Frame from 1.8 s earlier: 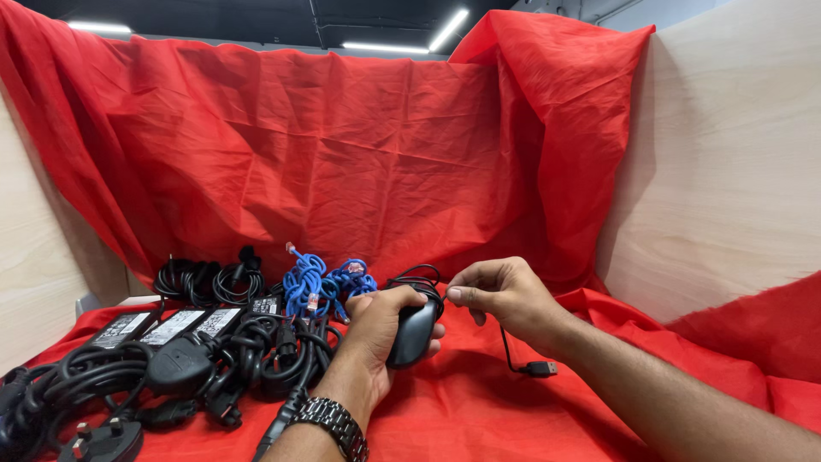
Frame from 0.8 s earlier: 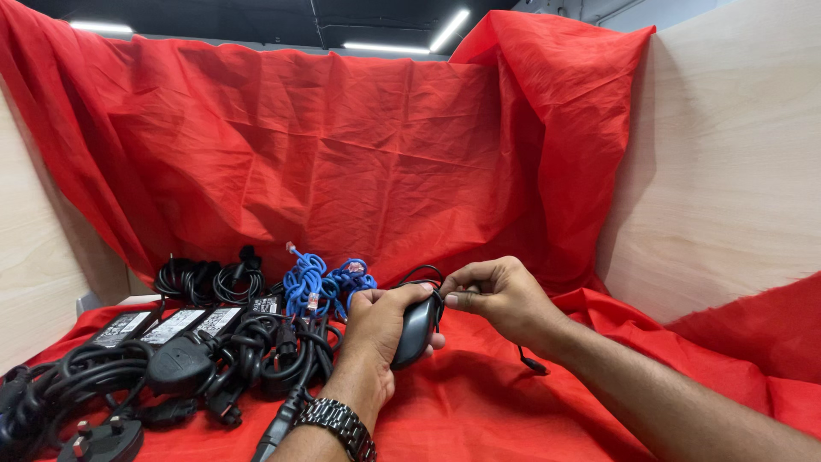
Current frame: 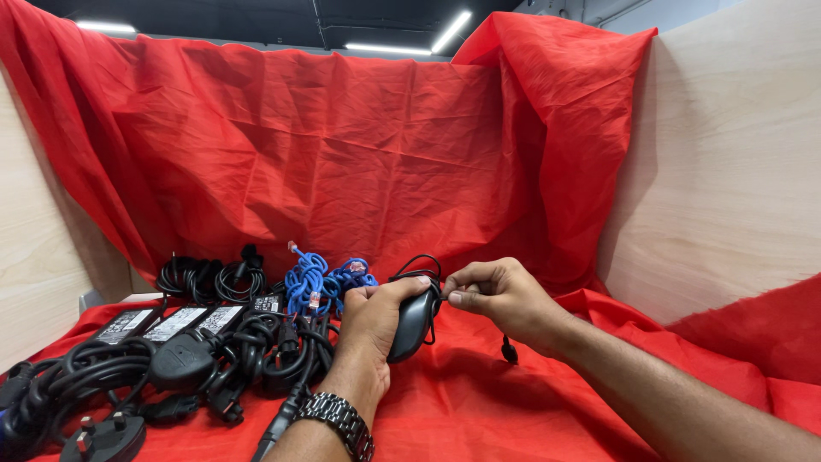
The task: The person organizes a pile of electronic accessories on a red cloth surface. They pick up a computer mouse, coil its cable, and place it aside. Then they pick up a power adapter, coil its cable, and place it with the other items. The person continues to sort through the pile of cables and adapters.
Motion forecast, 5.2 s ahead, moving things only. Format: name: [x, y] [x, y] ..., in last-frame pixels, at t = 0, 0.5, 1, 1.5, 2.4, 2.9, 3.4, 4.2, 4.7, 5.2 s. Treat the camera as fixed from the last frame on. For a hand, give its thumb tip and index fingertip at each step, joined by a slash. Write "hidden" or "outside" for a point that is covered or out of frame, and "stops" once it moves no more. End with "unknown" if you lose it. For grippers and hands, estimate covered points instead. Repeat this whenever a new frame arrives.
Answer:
black wired computer mouse: [409, 321] [419, 324] [432, 333] [426, 325] [419, 329] [413, 305] [421, 322] [455, 315] [462, 326] [469, 328]
left hand: [422, 277]/[421, 291] [431, 283]/[392, 292] [450, 307]/[407, 294] [442, 290]/[405, 290] [441, 296]/[402, 301] [422, 277]/[402, 284] [441, 296]/[418, 301] [475, 293]/[450, 288] [474, 283]/[464, 298] [480, 287]/[473, 302]
right hand: [451, 296]/[442, 293] [456, 305]/[449, 291] [468, 302]/[463, 277] [478, 292]/[468, 285] [446, 307]/[448, 292] [461, 321]/[459, 304] [459, 311]/[449, 306] [504, 307]/[496, 282] [512, 306]/[515, 290] [489, 316]/[500, 298]

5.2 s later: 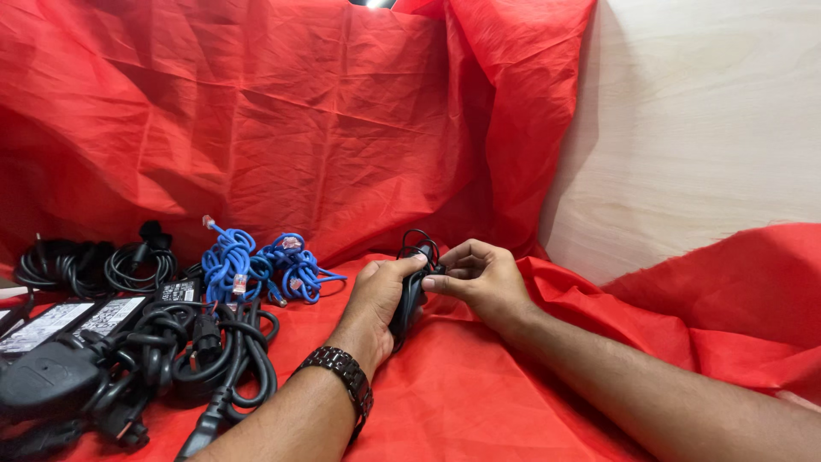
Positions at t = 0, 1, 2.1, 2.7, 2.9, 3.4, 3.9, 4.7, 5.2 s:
black wired computer mouse: [408, 295] [419, 287] [414, 263] [428, 265] [396, 265] [383, 259] [412, 267] [385, 258] [407, 267]
left hand: [419, 252]/[412, 268] [427, 260]/[404, 271] [405, 232]/[424, 238] [455, 278]/[436, 241] [426, 276]/[393, 249] [370, 235]/[386, 237] [398, 242]/[429, 244] [401, 244]/[403, 238] [412, 242]/[425, 240]
right hand: [429, 281]/[438, 263] [450, 265]/[449, 253] [426, 299]/[418, 292] [500, 218]/[489, 223] [532, 196]/[538, 216] [524, 236]/[535, 221] [432, 284]/[415, 262] [504, 211]/[518, 223] [447, 271]/[440, 249]

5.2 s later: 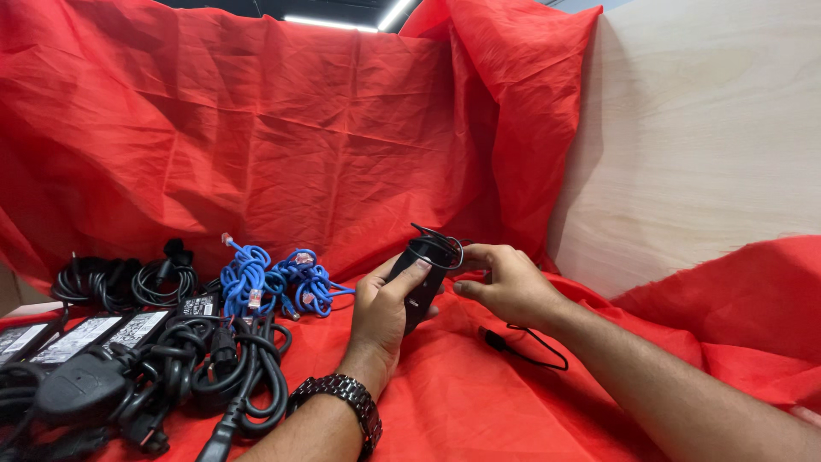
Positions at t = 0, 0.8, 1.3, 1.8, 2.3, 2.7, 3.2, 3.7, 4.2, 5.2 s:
black wired computer mouse: [418, 282] [390, 267] [391, 280] [431, 299] [378, 288] [339, 288] [376, 287] [387, 277] [384, 302] [380, 351]
left hand: [423, 258]/[436, 256] [408, 259]/[388, 246] [394, 256]/[391, 243] [447, 265]/[448, 261] [364, 242]/[381, 248] [309, 256]/[323, 255] [373, 249]/[363, 250] [411, 266]/[382, 245] [444, 289]/[444, 272] [350, 241]/[361, 263]
right hand: [459, 286]/[451, 264] [551, 221]/[548, 222] [506, 243]/[527, 210] [483, 249]/[476, 249] [528, 219]/[535, 232] [587, 215]/[589, 235] [541, 230]/[550, 225] [492, 240]/[483, 247] [463, 273]/[449, 277] [559, 210]/[566, 223]

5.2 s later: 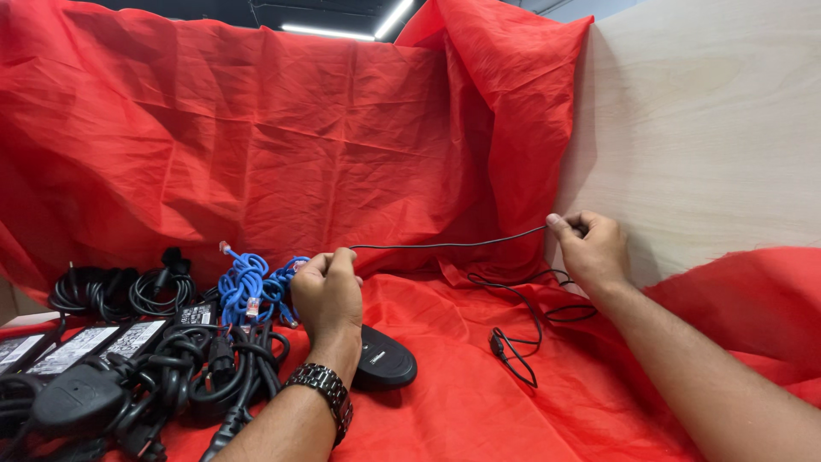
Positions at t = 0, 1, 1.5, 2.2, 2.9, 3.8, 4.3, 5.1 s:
black wired computer mouse: [376, 359] [408, 358] [430, 333] [421, 336] [437, 332] [430, 331] [439, 285] [460, 298]
left hand: [345, 250]/[357, 272] [400, 323]/[374, 288] [402, 291]/[405, 293] [445, 327]/[407, 317] [454, 349]/[427, 313] [445, 340]/[415, 307] [451, 302]/[436, 255] [481, 316]/[474, 264]
right hand: [551, 217]/[558, 230] [422, 373]/[426, 334] [434, 330]/[440, 321] [448, 342]/[444, 340] [491, 337]/[502, 334] [484, 332]/[491, 325] [453, 287]/[440, 277] [467, 278]/[468, 287]

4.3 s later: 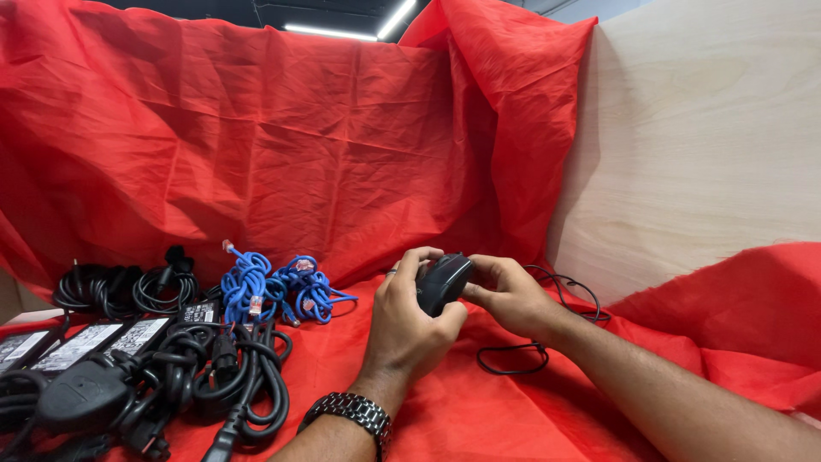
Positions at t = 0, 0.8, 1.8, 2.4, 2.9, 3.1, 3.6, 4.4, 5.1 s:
black wired computer mouse: [441, 284] [462, 296] [436, 280] [436, 300] [481, 345] [465, 351] [463, 312] [437, 329] [446, 346]
left hand: [453, 300]/[438, 254] [484, 315]/[477, 262] [457, 279]/[447, 257] [460, 308]/[431, 274] [443, 259]/[412, 299] [473, 240]/[468, 251] [410, 199]/[424, 203] [462, 224]/[471, 248] [459, 216]/[472, 238]
right hand: [455, 286]/[442, 276] [469, 277]/[470, 286] [457, 280]/[455, 299] [496, 241]/[491, 250] [506, 219]/[499, 230] [487, 223]/[480, 233] [480, 233]/[471, 244] [466, 246]/[476, 229] [485, 224]/[472, 230]

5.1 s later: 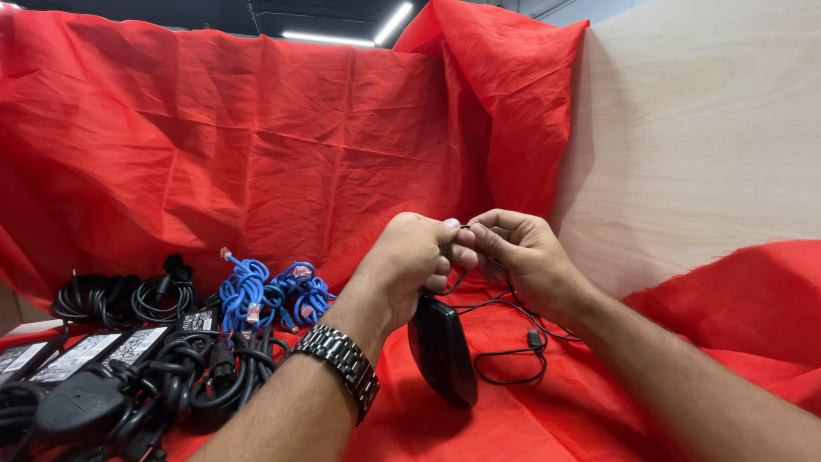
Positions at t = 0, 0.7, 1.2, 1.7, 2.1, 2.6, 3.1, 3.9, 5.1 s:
black wired computer mouse: [443, 350] [407, 306] [404, 312] [432, 337] [449, 341] [453, 335] [447, 314] [419, 321] [441, 338]
left hand: [454, 220]/[467, 242] [389, 214]/[406, 210] [395, 212]/[413, 210] [444, 210]/[461, 227] [486, 234]/[502, 268] [445, 213]/[467, 233] [401, 190]/[420, 195] [436, 185]/[453, 204] [416, 190]/[432, 207]
right hand: [480, 227]/[467, 234] [466, 266]/[460, 266] [486, 264]/[480, 267] [469, 237]/[469, 233] [496, 216]/[495, 204] [470, 228]/[455, 230] [468, 237]/[454, 247] [465, 221]/[453, 210] [474, 219]/[453, 227]

